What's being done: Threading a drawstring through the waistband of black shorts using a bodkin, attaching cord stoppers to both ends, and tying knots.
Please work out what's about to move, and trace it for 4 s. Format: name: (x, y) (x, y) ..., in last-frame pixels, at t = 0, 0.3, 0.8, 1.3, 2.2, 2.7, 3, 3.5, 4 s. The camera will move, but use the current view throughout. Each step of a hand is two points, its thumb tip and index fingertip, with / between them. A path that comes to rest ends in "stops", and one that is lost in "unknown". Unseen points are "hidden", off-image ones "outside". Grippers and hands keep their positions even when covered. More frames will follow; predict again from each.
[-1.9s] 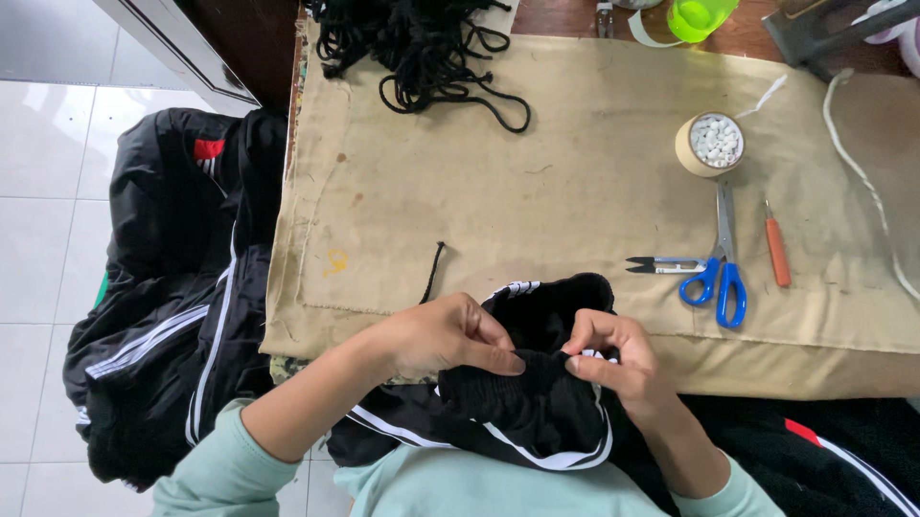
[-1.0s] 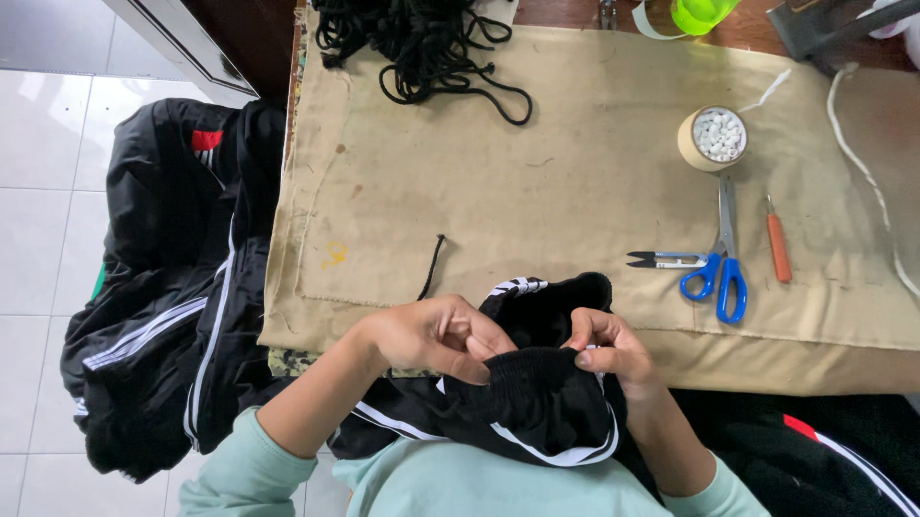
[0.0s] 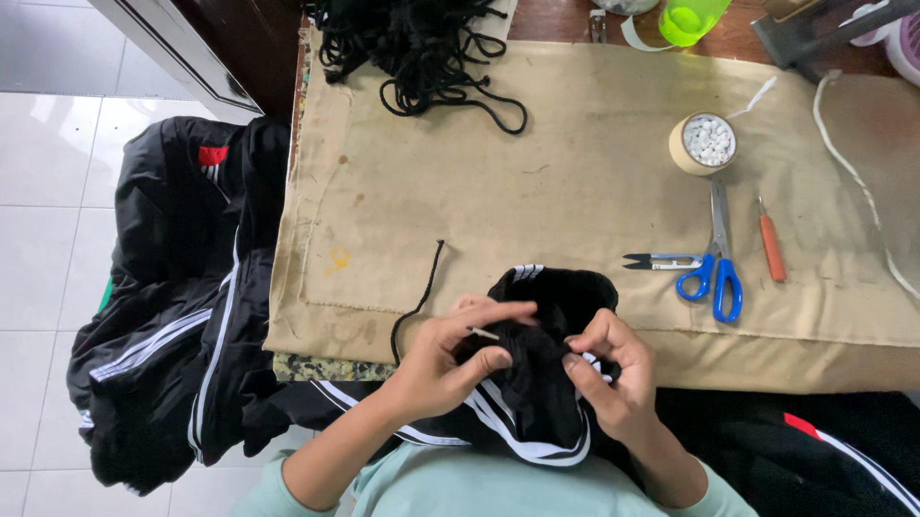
black shorts with white stripes: (535, 385) (520, 379) (535, 368) (530, 371) (528, 371) (585, 366) (572, 353) (578, 349) (579, 345)
black drawstring: (423, 299) (423, 299) (413, 316) (425, 304) (416, 311) (409, 319) (409, 319) (409, 319) (469, 277)
thin metal bodkin: (484, 333) (463, 319) (383, 302) (392, 310) (327, 299) (146, 323) (361, 289) (531, 247) (496, 215)
left hand: (510, 354)/(530, 318) (475, 316)/(522, 289) (364, 297)/(389, 300) (339, 305)/(374, 316) (368, 313)/(341, 326) (176, 316)/(139, 330) (361, 292)/(369, 280) (552, 258)/(548, 242) (528, 227)/(505, 265)
right hand: (570, 358)/(579, 361) (554, 352)/(557, 338) (675, 331)/(649, 329) (600, 316)/(587, 308) (589, 383)/(593, 378) (718, 330)/(718, 350) (657, 341)/(671, 343) (667, 350)/(680, 350) (683, 345)/(696, 348)

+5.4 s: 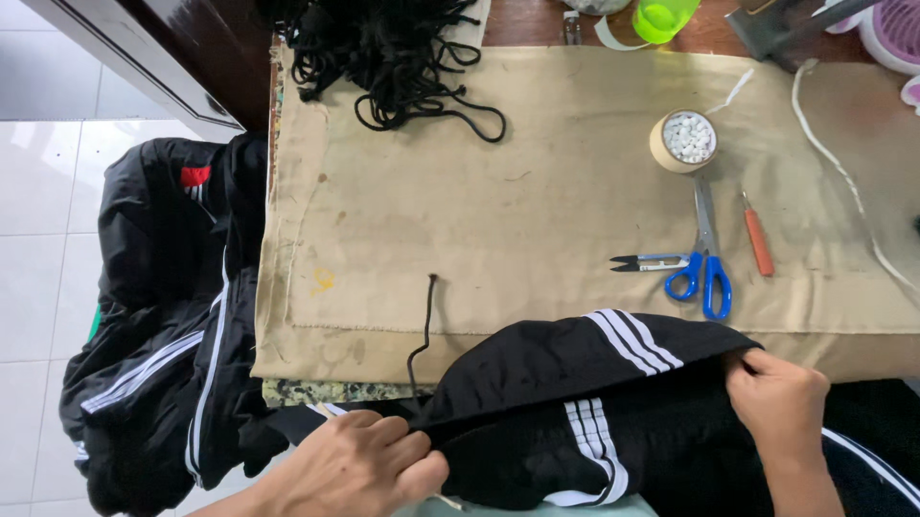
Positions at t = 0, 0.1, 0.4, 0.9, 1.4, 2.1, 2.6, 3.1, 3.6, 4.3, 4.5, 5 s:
black shorts with white stripes: (575, 402) (568, 403) (567, 407) (565, 381) (566, 370) (588, 366) (539, 359) (542, 325) stops
black drawstring: (424, 342) (416, 356) (405, 396) (394, 358) (442, 293) hidden hidden (416, 299) (470, 184) (480, 193) (472, 199) (480, 190)
thin metal bodkin: (395, 462) (378, 460) (350, 472) (399, 372) (406, 281) (495, 223) (563, 179) (576, 163) stops
small white cord stopper: hidden hidden hidden hidden hidden hidden hidden hidden hidden (499, 133) (473, 150) (476, 167)
left hand: (431, 467)/(415, 471) (414, 472)/(402, 477) (386, 488)/(377, 488) (391, 380)/(398, 389) (416, 283)/(415, 307) (500, 280)/(534, 249) (451, 302)/(463, 284) (388, 309)/(397, 311) (448, 145)/(462, 140) (475, 160)/(484, 160) (473, 162)/(480, 165) (484, 162)/(488, 157)
right hand: (741, 349)/(743, 381) (746, 354)/(746, 386) (759, 364)/(754, 402) (724, 353)/(725, 393) (673, 329)/(667, 321) (559, 297)/(559, 271) (569, 171)/(561, 190) (662, 122)/(661, 117) (674, 133)/(671, 121) (505, 140)/(512, 116) (478, 157)/(471, 134) (477, 184)/(490, 147)

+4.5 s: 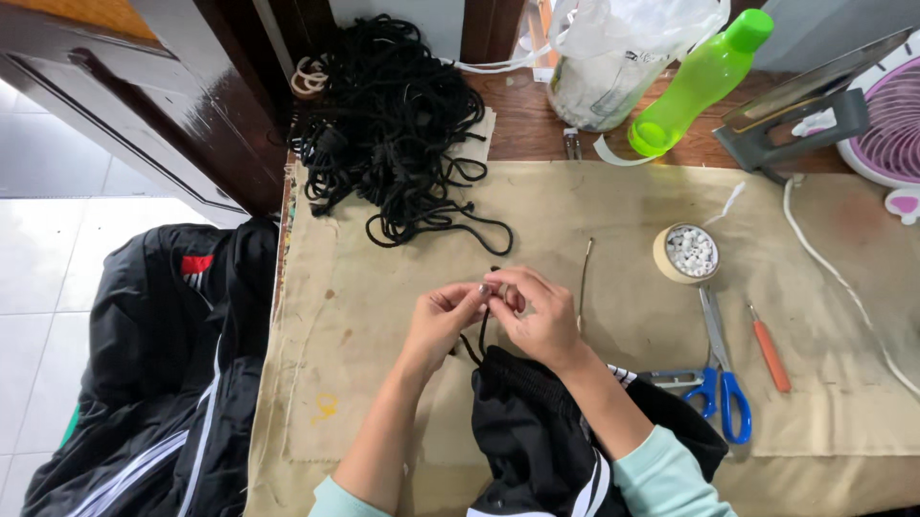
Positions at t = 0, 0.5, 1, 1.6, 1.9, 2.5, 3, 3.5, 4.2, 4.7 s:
black drawstring: (483, 319) (493, 308) (495, 302) (498, 299) (497, 299) (494, 302) (493, 307) stops
left hand: (484, 286)/(490, 285) (497, 292)/(500, 284) (489, 292)/(484, 285) (485, 293)/(482, 293) (463, 285)/(476, 277) (489, 302)/(497, 297) (491, 314)/(486, 306) (486, 311)/(481, 307) (477, 302)/(477, 304) (483, 301)/(480, 303)
right hand: (492, 291)/(486, 274) (491, 316)/(502, 275) (494, 311)/(498, 304) (504, 290)/(503, 300) (501, 290)/(501, 296) (502, 294)/(500, 298) (499, 298)/(500, 309) (496, 302)/(506, 322) (487, 322)/(496, 318) (496, 300)/(497, 323)

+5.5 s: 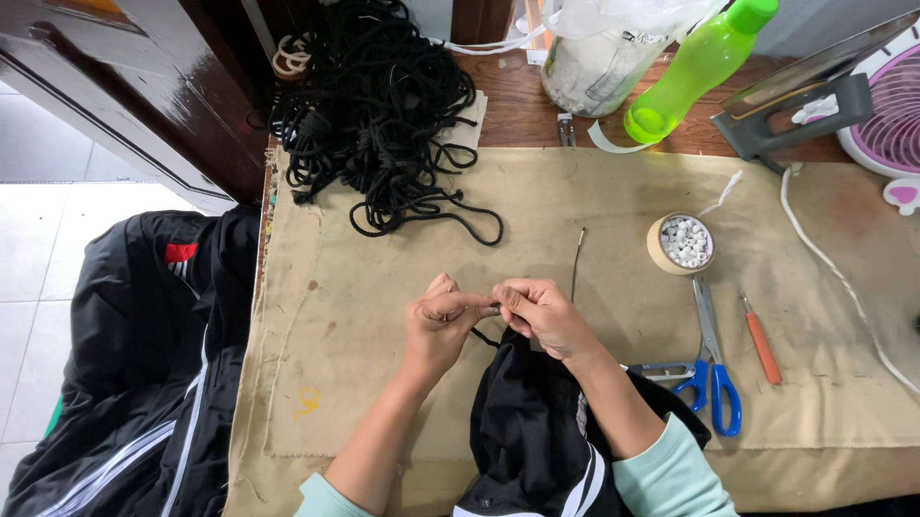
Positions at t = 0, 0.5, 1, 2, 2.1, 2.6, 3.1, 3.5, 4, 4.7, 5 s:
small white cord stopper: hidden hidden hidden hidden hidden (454, 284) (471, 283) (478, 286) (480, 289) (486, 296) (487, 300)
left hand: (494, 305)/(489, 304) (499, 305)/(492, 297) (492, 290)/(490, 280) (474, 284)/(465, 320) (473, 282)/(465, 320) (453, 287)/(476, 267) (468, 285)/(471, 276) (475, 289)/(474, 277) (484, 293)/(479, 280) (492, 299)/(490, 281) (494, 302)/(496, 290)
right hand: (497, 283)/(505, 321) (491, 284)/(498, 316) (487, 299)/(483, 296) (484, 299)/(476, 302) (484, 300)/(476, 301) (494, 291)/(493, 296) (493, 293)/(493, 300) stops

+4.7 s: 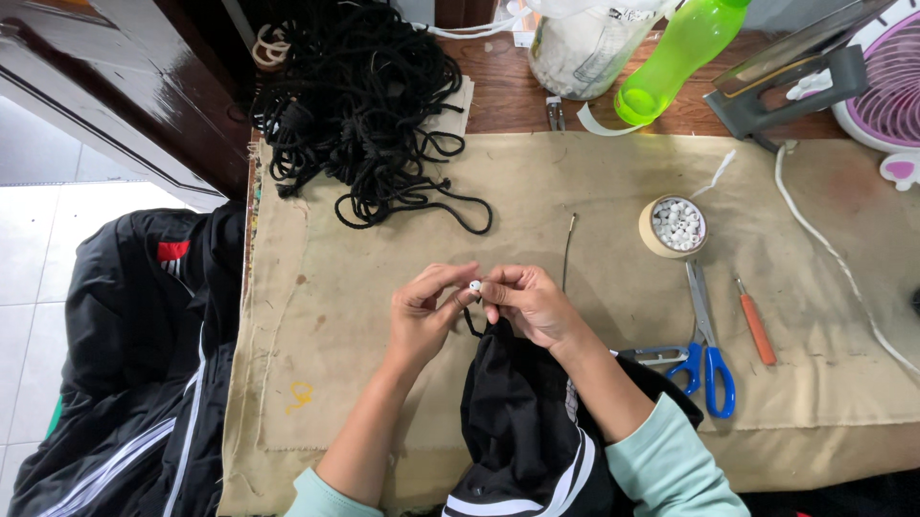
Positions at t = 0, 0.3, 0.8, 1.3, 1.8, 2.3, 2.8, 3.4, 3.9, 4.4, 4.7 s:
thin metal bodkin: (565, 260) (565, 260) (565, 260) (562, 262) (543, 249) (537, 270) stops
small white cord stopper: (474, 286) (475, 290) (481, 289) (477, 292) (482, 297) (482, 291) (490, 297) (495, 296) (487, 300) (501, 312) (502, 311)
black and silver thread snips: (650, 355) (650, 355) (650, 355) (650, 355) (650, 355) (650, 355) (650, 355) (650, 355) (667, 335) (542, 332) (541, 331)
left hand: (480, 290)/(477, 271) (481, 292)/(482, 280) (480, 291)/(483, 280) (486, 299)/(481, 285) (487, 298)/(485, 291) (485, 298)/(485, 291) (492, 300)/(496, 291) (497, 301)/(501, 289) (491, 303)/(499, 290) (500, 315)/(504, 305) (499, 314)/(505, 305)
right hand: (475, 287)/(479, 294) (479, 285)/(481, 295) (484, 283)/(476, 285) (563, 253)/(573, 252) (551, 255)/(550, 254) (728, 256)/(725, 247) (748, 360)/(756, 353) (741, 315)/(758, 307) (669, 334)/(673, 332) (530, 339)/(541, 324) (535, 339)/(543, 325)

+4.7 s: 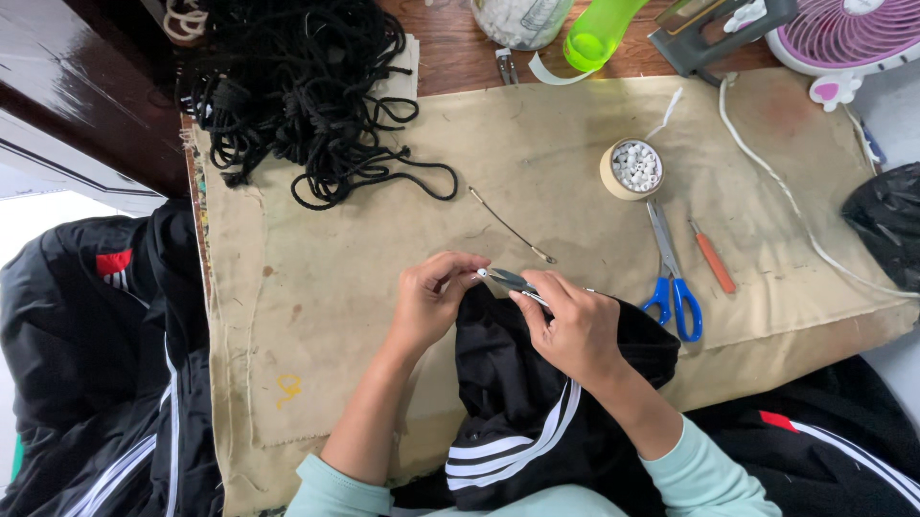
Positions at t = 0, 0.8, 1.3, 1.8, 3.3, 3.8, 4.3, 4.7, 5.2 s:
small white cord stopper: (482, 271) (479, 276) (478, 277) (478, 274) (481, 280) (486, 288) (487, 282) (486, 288) (487, 292)
black and silver thread snips: (520, 286) (516, 288) (514, 289) (516, 290) (517, 294) (538, 292) (525, 293) stops
left hand: (479, 274)/(484, 265) (479, 276)/(482, 271) (475, 275)/(469, 252) (475, 273)/(461, 255) (485, 279)/(484, 274) (492, 283)/(495, 281) (490, 280)/(491, 276) (490, 285)/(492, 282) (488, 288)/(491, 286)
right hand: (517, 293)/(524, 278) (513, 295)/(517, 283) (508, 294)/(514, 285) (506, 296)/(507, 300) (508, 299)/(514, 289) (523, 296)/(532, 283) (517, 300)/(524, 292) stops

